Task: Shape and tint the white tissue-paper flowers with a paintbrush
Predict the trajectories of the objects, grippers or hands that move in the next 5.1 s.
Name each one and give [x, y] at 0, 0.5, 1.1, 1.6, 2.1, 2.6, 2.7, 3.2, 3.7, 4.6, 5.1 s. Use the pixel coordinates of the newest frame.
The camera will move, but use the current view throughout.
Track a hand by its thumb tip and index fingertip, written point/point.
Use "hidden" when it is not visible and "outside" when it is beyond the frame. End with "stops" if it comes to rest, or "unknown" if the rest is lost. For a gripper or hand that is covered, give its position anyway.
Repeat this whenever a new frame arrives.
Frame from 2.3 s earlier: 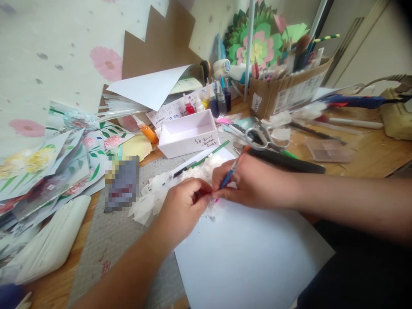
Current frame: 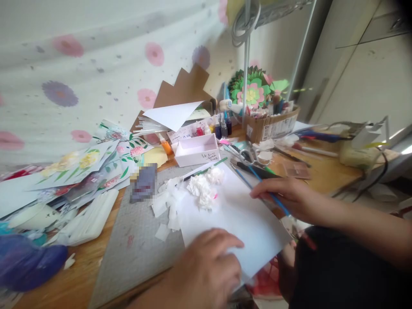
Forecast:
blue-handled paintbrush: [278, 203] [267, 236] [248, 293] [235, 165] [224, 181] [222, 187] [219, 190] [218, 158] [238, 168] [236, 175] [227, 200]
white paper sheet with tissue flowers: [230, 219] [224, 225] [197, 232] stops
small white tissue square: hidden [221, 275] [175, 213] [198, 200] [194, 201] [193, 203] [193, 202] hidden hidden hidden hidden
small white tissue square: hidden hidden hidden hidden hidden hidden hidden hidden [170, 202] [196, 206] [197, 207]
left hand: [229, 263]/[232, 270] [217, 269]/[218, 277] [176, 221]/[175, 225] [193, 198]/[191, 203] [189, 199]/[191, 204] [190, 200]/[192, 203] [189, 198]/[191, 201] [170, 191]/[171, 192] [167, 200]/[168, 204] [191, 204]/[190, 208] [190, 203]/[189, 208]

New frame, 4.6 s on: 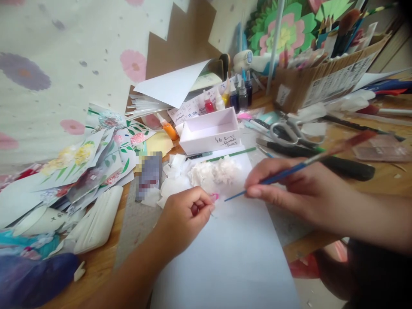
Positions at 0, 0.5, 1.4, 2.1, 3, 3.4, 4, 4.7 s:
blue-handled paintbrush: [296, 168] [272, 207] [257, 257] [307, 230] [295, 205] [300, 211] [293, 180] [263, 212]
small white tissue square: [217, 209] [219, 209] [207, 206] hidden hidden hidden hidden hidden
small white tissue square: hidden hidden hidden hidden [218, 211] [228, 205] [229, 205] hidden
left hand: [209, 205]/[209, 211] [208, 204]/[208, 210] [202, 204]/[202, 208] [213, 240]/[202, 225] [212, 204]/[204, 209] [226, 195]/[224, 201] [225, 201]/[223, 206] [202, 184]/[200, 189]
right hand: [250, 191]/[250, 193] [240, 213]/[233, 216] [234, 230]/[235, 232] [260, 232]/[258, 231] [267, 216]/[262, 219] [275, 220]/[265, 224] [262, 193]/[260, 197] [244, 214]/[241, 217]

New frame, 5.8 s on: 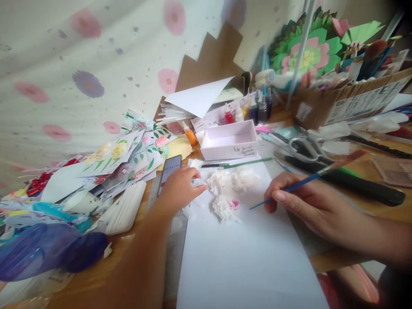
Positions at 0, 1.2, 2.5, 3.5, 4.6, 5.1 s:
blue-handled paintbrush: [306, 180] [307, 188] [288, 204] [288, 199] [287, 199] [289, 196]
small white tissue square: [202, 183] [234, 207] [230, 208] hidden hidden hidden
small white tissue square: hidden hidden hidden [197, 189] [198, 189] [229, 200]
left hand: [204, 185]/[200, 181] [232, 196]/[229, 199] [233, 200]/[232, 207] [198, 197]/[200, 189] [195, 184]/[199, 186] [224, 190]/[222, 190]
right hand: [274, 192]/[275, 205] [270, 196]/[268, 203] [258, 209]/[252, 212] [256, 205]/[256, 213] stops

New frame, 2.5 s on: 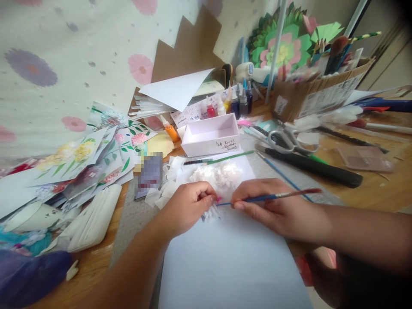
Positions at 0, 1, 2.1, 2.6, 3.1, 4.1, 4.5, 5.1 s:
blue-handled paintbrush: [267, 197] [267, 192] [266, 192] [268, 189] [280, 172] [269, 177] [261, 193] [264, 188]
small white tissue square: hidden [178, 190] [179, 190] [211, 198] [217, 204] [216, 204] [212, 207] [211, 208]
left hand: [215, 198]/[215, 205] [179, 198]/[182, 189] [175, 185]/[180, 186] [205, 189]/[203, 189] [215, 197]/[213, 198] [214, 201]/[215, 205] [211, 204]/[214, 205] [209, 206]/[214, 209]
right hand: [238, 205]/[234, 208] [237, 201]/[237, 209] [239, 202]/[238, 209] [238, 200]/[237, 207] [244, 182]/[244, 189] [236, 187]/[236, 196] [234, 201]/[232, 205] [236, 196]/[235, 201]

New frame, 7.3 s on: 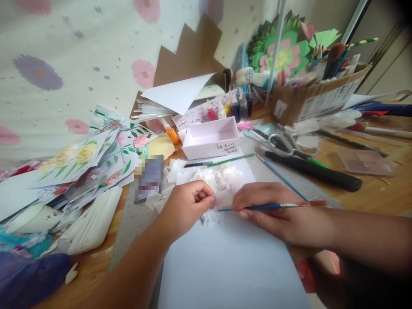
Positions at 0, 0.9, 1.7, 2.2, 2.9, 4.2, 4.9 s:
blue-handled paintbrush: [270, 207] [257, 195] [262, 188] [269, 179] [266, 189] [267, 199] [269, 202]
left hand: [214, 198]/[213, 203] [209, 203]/[207, 207] [213, 204]/[206, 208] [214, 204]/[207, 208] [210, 211]/[215, 209] [178, 197]/[180, 200] [212, 201]/[212, 209]
right hand: [244, 213]/[238, 218] [233, 202]/[229, 205] [236, 196]/[235, 202] [242, 186]/[241, 194] [240, 196]/[238, 200] [240, 208]/[237, 212] [242, 207]/[237, 213]

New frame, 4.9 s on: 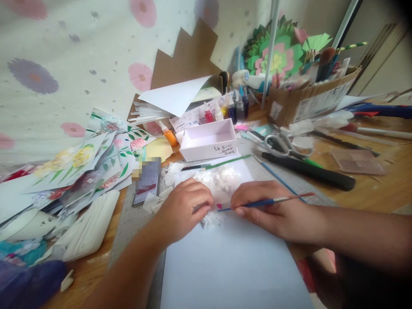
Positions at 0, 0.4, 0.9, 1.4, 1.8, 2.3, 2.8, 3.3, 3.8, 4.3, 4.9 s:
blue-handled paintbrush: [265, 203] [258, 191] [240, 189] [250, 177] [247, 181] [249, 178] [256, 189] [248, 184] [257, 172] [284, 190] [256, 185]
left hand: [210, 203]/[211, 211] [210, 205]/[210, 213] [208, 209]/[213, 209] [208, 209]/[217, 208] [202, 203]/[208, 200] [207, 211]/[212, 208] [208, 215]/[216, 209] [205, 213]/[210, 210] [146, 219]/[154, 216] [152, 218]/[154, 218] [150, 221]/[164, 206]
right hand: [240, 209]/[235, 214] [234, 199]/[232, 203] [224, 196]/[223, 202] [232, 187]/[236, 195] [226, 191]/[228, 197] [230, 186]/[232, 193] [233, 198]/[234, 203] [227, 192]/[230, 197] [229, 181]/[235, 192] [246, 211]/[250, 212] [235, 195]/[238, 204]

